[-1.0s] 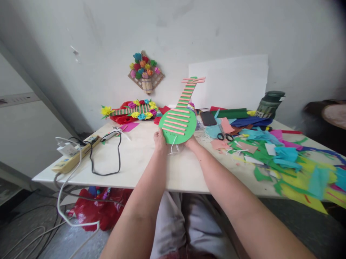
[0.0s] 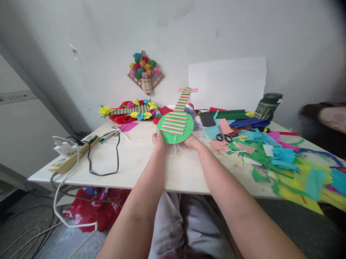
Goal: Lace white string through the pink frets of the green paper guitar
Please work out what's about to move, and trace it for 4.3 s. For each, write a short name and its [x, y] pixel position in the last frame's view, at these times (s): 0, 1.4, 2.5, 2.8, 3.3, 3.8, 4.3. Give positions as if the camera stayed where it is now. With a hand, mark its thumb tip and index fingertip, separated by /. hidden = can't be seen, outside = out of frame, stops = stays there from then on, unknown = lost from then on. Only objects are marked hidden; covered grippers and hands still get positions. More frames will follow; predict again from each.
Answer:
green paper guitar with pink frets: [178, 117] [179, 114] [178, 112] [178, 107] [168, 108] [152, 108] [152, 109]
white string: [175, 145] [178, 145] [178, 141] [176, 141] [174, 137] [184, 127] [186, 126]
left hand: [159, 127]/[160, 133] [171, 128]/[170, 126] [176, 132]/[174, 129] [175, 131]/[172, 128] [168, 129]/[164, 126] [158, 127]/[153, 125] [157, 127]/[151, 124]
right hand: [178, 133]/[177, 131] [175, 129]/[175, 130] [179, 129]/[178, 132] [179, 128]/[177, 132] [195, 118]/[190, 124] [219, 122]/[212, 121] [223, 120]/[218, 117]

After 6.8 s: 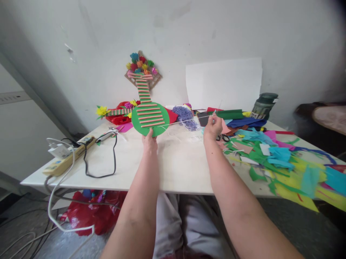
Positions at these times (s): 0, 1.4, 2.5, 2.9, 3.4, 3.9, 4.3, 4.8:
green paper guitar with pink frets: [148, 107] [172, 106] [172, 110] [168, 110] [165, 112] [163, 112] [162, 112] [167, 115]
white string: [183, 122] [175, 135] [179, 130] [182, 128] [184, 127] [185, 126] [185, 127] [182, 136]
left hand: [153, 127]/[147, 123] [167, 129]/[165, 125] [166, 129]/[164, 126] [164, 128]/[161, 126] [162, 128]/[159, 126] [158, 128]/[156, 126] [154, 127]/[154, 125] [151, 126]/[153, 126]
right hand: [212, 117]/[212, 118] [174, 133]/[175, 131] [184, 127]/[183, 126] [194, 120]/[194, 121] [202, 121]/[202, 121] [210, 122]/[209, 122] [214, 125]/[214, 125] [214, 124]/[213, 124]

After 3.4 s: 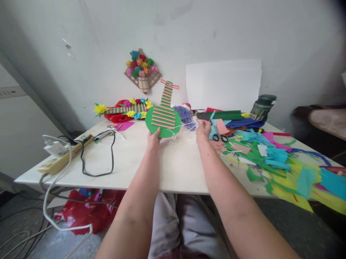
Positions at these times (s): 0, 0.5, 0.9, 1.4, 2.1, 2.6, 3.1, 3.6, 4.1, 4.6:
green paper guitar with pink frets: [164, 112] [162, 112] [161, 111] [167, 114] [181, 118] [191, 113] [193, 114] [191, 114] [180, 119] [173, 122]
white string: [183, 127] [184, 126] [184, 127] [181, 136] [174, 144] [170, 131] [167, 131] [168, 128] [169, 139] [177, 128]
left hand: [161, 128]/[158, 125] [157, 127]/[155, 125] [153, 126]/[153, 124] [150, 125]/[152, 125] [154, 124]/[159, 124] [163, 125]/[166, 128] [167, 128]/[166, 133] [161, 126]/[165, 127] [157, 126]/[158, 130] [151, 128]/[153, 130]
right hand: [202, 121]/[201, 121] [210, 122]/[209, 122] [213, 125]/[213, 125] [213, 124]/[212, 124] [189, 122]/[193, 127] [193, 119]/[195, 126] [194, 120]/[196, 127] [192, 120]/[194, 127] [178, 133]/[183, 139] [205, 116]/[203, 117]

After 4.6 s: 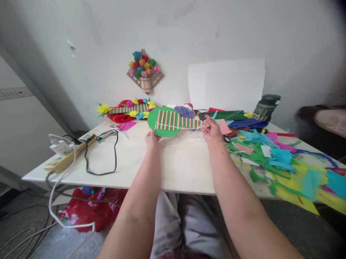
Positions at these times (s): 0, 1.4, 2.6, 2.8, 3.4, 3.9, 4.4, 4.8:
green paper guitar with pink frets: [175, 122] [166, 119] [169, 121] [169, 121] [173, 106] [172, 104] [172, 106] [166, 109]
white string: [180, 128] [178, 126] [173, 139] [169, 139] [163, 128] [166, 127] [168, 133] [169, 132]
left hand: [153, 128]/[155, 130] [140, 131]/[142, 130] [140, 130]/[143, 129] [136, 131]/[144, 126] [165, 129]/[167, 128] [170, 132]/[172, 131] [171, 131]/[175, 132] [174, 133]/[177, 130]
right hand: [207, 116]/[206, 117] [221, 125]/[220, 122] [208, 122]/[209, 125] [207, 122]/[208, 124] [208, 120]/[207, 126] [206, 122]/[204, 125] [204, 122]/[202, 125] [200, 123]/[199, 125]

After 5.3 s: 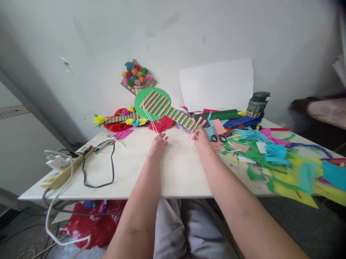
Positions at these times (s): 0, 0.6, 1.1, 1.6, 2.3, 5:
white string: [159, 134] [155, 130] [153, 132] [149, 131] [151, 130] [169, 125]
left hand: [165, 140]/[163, 133] [156, 132]/[156, 134] [161, 133]/[158, 132] [149, 134]/[151, 134] [153, 137]/[152, 131] [201, 149]/[200, 142]

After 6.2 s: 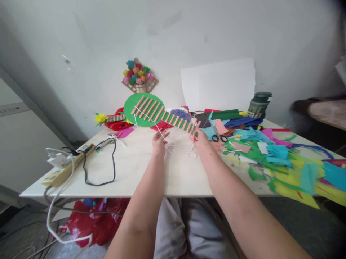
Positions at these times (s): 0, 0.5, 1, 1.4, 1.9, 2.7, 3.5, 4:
green paper guitar with pink frets: [159, 114] [151, 125] [143, 129] [140, 131] [138, 131] [142, 129] stops
left hand: [166, 133]/[162, 129] [170, 131]/[170, 132] [165, 131]/[164, 134] stops

